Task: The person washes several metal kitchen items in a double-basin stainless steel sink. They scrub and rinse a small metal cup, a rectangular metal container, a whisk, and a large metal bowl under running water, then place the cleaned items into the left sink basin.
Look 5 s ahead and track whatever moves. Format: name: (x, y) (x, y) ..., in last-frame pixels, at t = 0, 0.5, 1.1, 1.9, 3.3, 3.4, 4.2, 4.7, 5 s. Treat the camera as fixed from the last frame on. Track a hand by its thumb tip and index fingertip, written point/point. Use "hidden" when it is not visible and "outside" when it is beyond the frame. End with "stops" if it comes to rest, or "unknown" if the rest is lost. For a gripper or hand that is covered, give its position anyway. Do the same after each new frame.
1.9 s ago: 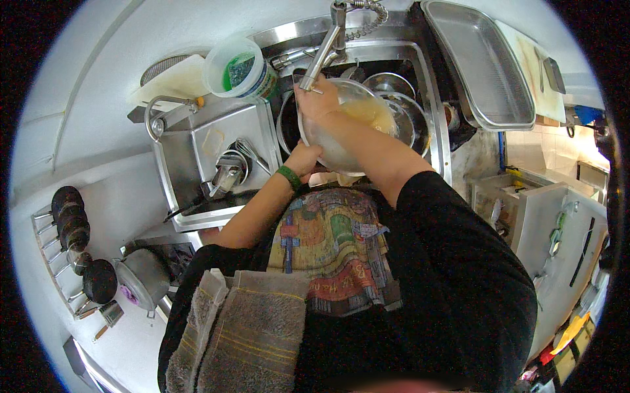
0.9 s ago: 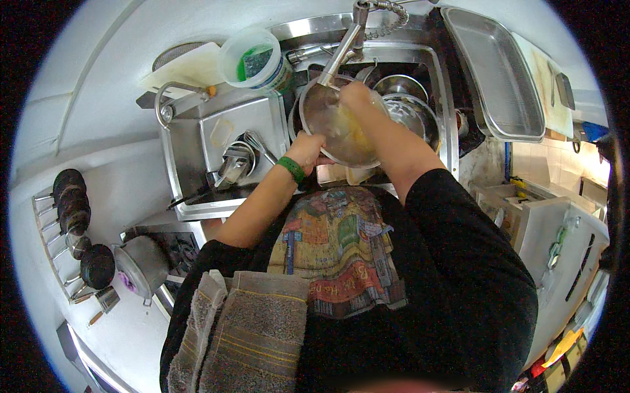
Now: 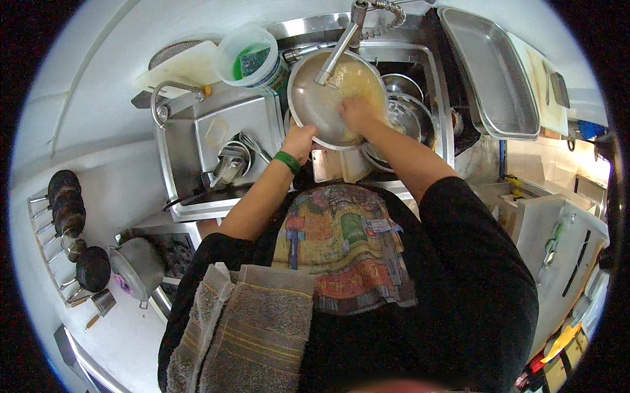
large metal bowl: (337, 98) (340, 98) (355, 100) (376, 102) (243, 154) (235, 156) (209, 141) stops
left hand: (317, 129)/(318, 123) (320, 126)/(308, 107) (319, 121)/(320, 116) (352, 102)/(348, 101) (238, 184)/(243, 179) (232, 185)/(239, 182) (205, 155)/(211, 154) (203, 191)/(201, 186) (208, 222)/(208, 219)
right hand: (334, 110)/(342, 105) (351, 122)/(352, 120) (392, 119)/(385, 116) (400, 133)/(420, 123) (301, 151)/(300, 141) (299, 155)/(300, 143) (414, 186)/(419, 181) (376, 111)/(377, 108) (370, 101)/(364, 112)

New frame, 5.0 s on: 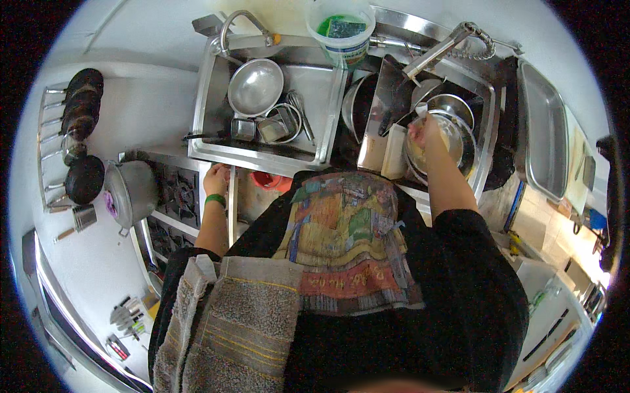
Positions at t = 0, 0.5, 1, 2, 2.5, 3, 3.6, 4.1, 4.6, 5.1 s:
immersion blender shaft with white collar: (424, 122) (420, 134) (438, 166) (428, 129) (436, 124) (443, 132) (450, 137) (424, 113) (427, 105) (429, 106)
steel spring-neck faucet: (434, 52) (434, 52) (436, 57) (447, 70) stops
left hand: (224, 168)/(224, 165) (283, 145)/(282, 141) (407, 83)/(404, 62) (426, 106)/(421, 108) (425, 95)/(422, 96) (431, 90)/(430, 102) (429, 98)/(421, 98) (414, 90)/(416, 94) (418, 105)/(413, 107) (419, 108)/(413, 106)
right hand: (424, 112)/(414, 120) (411, 127)/(408, 131) (424, 166)/(434, 160) (418, 136)/(420, 131) (424, 142)/(428, 129) (429, 153)/(434, 149) (430, 143)/(435, 138) (406, 109)/(404, 101) (407, 110)/(412, 100) (415, 116)/(419, 106)

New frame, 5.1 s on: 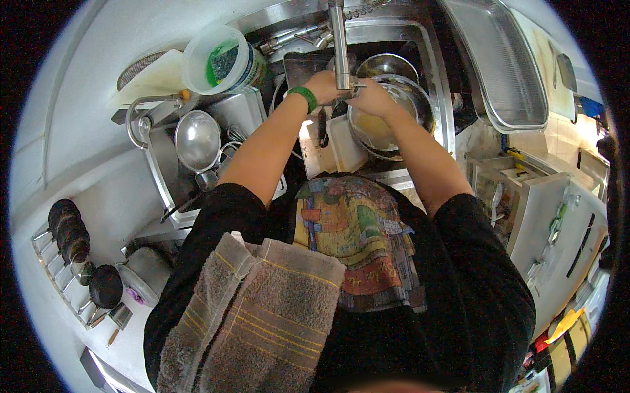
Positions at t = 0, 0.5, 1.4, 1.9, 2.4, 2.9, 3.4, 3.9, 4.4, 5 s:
immersion blender shaft with white collar: (346, 92) (354, 85) (386, 117) (360, 116) (326, 93) (345, 113) (347, 100) (338, 106) (340, 105) (348, 98)
left hand: (348, 88)/(342, 88) (347, 90)/(344, 83) (348, 59)/(353, 64) (341, 72)/(346, 73) (317, 67)/(327, 71) (321, 60)/(343, 78) (360, 66)/(354, 72) (344, 79)/(346, 83) (340, 81)/(345, 86) (344, 59)/(352, 66)
right hand: (347, 99)/(347, 86) (345, 99)/(351, 85) (365, 102)/(373, 102) (332, 95)/(333, 91) (326, 79)/(328, 81) (339, 75)/(331, 80) (364, 71)/(347, 72) (364, 78)/(362, 75) (363, 104)/(363, 93) (351, 87)/(349, 95)

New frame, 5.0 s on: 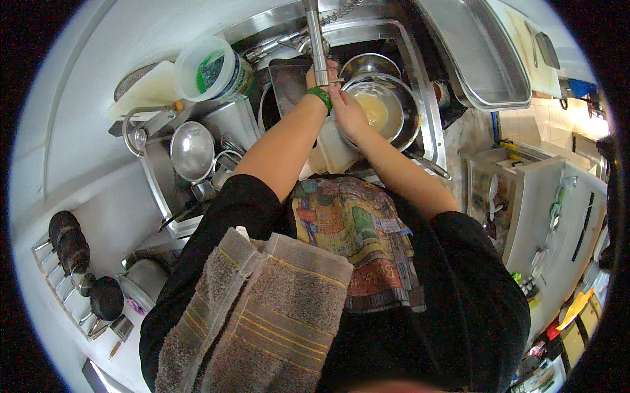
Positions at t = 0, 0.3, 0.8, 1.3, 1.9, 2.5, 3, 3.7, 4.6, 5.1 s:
immersion blender shaft with white collar: (333, 98) (332, 102) (315, 93) (313, 95) (292, 99) (312, 90) (326, 92) (328, 83) (329, 84) (300, 120)
left hand: (326, 62)/(334, 68) (325, 69)/(329, 76) (322, 90)/(311, 81) (323, 96)/(314, 93) (294, 106)/(280, 106) (305, 100)/(298, 75) (315, 93)/(321, 84) (315, 78)/(316, 80) (319, 78)/(319, 80) (309, 102)/(313, 110)
right hand: (334, 86)/(334, 96) (331, 77)/(324, 93) (318, 74)/(307, 78) (316, 78)/(311, 83) (309, 95)/(308, 80) (325, 79)/(324, 77) (327, 78)/(330, 79) (324, 78)/(327, 76) (325, 73)/(326, 76) (359, 90)/(362, 88)

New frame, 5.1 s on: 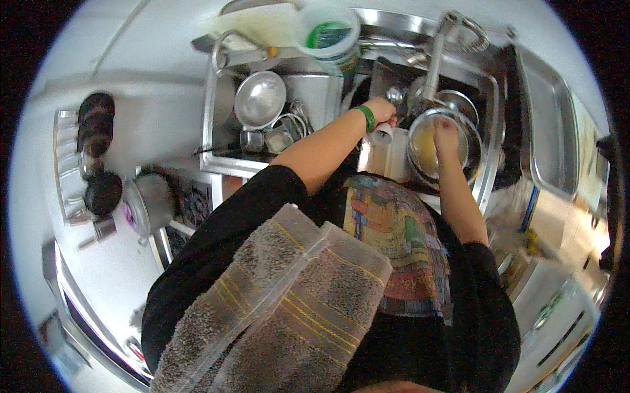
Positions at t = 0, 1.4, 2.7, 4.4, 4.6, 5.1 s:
immersion blender shaft with white collar: (388, 118) (251, 102) (260, 89) stops
smaller silvery mixing bowl: (438, 145) (450, 145) (443, 109) (439, 116) (435, 107) (428, 96)
left hand: (394, 108)/(394, 117) (241, 107)/(248, 103) (432, 152)/(440, 139) (411, 107)/(405, 114) (414, 125)/(419, 139) (399, 84)/(391, 82)
right hand: (438, 120)/(441, 120) (479, 152)/(481, 155) (454, 135)/(463, 127) (448, 147)/(464, 134) (446, 140)/(469, 128) (435, 130)/(439, 120)

